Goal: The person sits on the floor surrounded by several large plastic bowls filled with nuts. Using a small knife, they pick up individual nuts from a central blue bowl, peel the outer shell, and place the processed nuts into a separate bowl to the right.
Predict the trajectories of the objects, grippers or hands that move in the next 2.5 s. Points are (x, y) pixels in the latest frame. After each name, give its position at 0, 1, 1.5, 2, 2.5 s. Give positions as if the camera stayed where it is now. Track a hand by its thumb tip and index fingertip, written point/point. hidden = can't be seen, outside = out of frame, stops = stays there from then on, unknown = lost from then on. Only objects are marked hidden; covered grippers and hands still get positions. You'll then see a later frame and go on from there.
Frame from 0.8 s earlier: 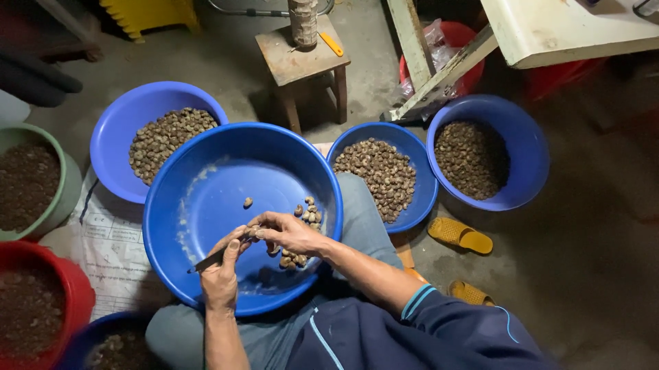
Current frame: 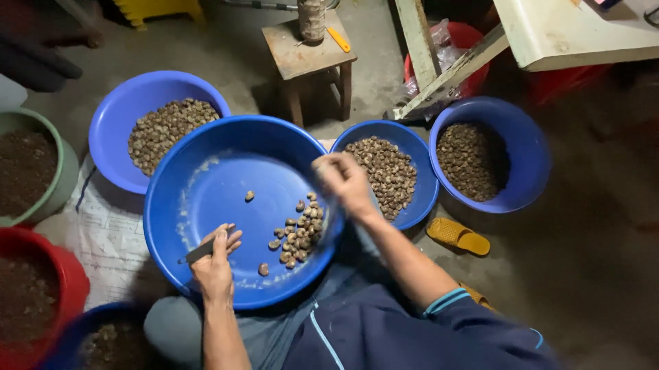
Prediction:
small dark knife: (203, 250) (155, 274) (182, 257) (205, 247) (206, 245)
brown cashew nut: (264, 269) (264, 269) (251, 248) (237, 225) (236, 224)
left hand: (223, 235)/(227, 227) (159, 251)/(161, 241) (193, 235)/(196, 227) (223, 228)/(227, 222) (224, 226)/(227, 218)
right hand: (318, 171)/(317, 163) (220, 251)/(206, 246) (261, 258)/(250, 242) (242, 219)/(248, 215) (241, 220)/(244, 219)

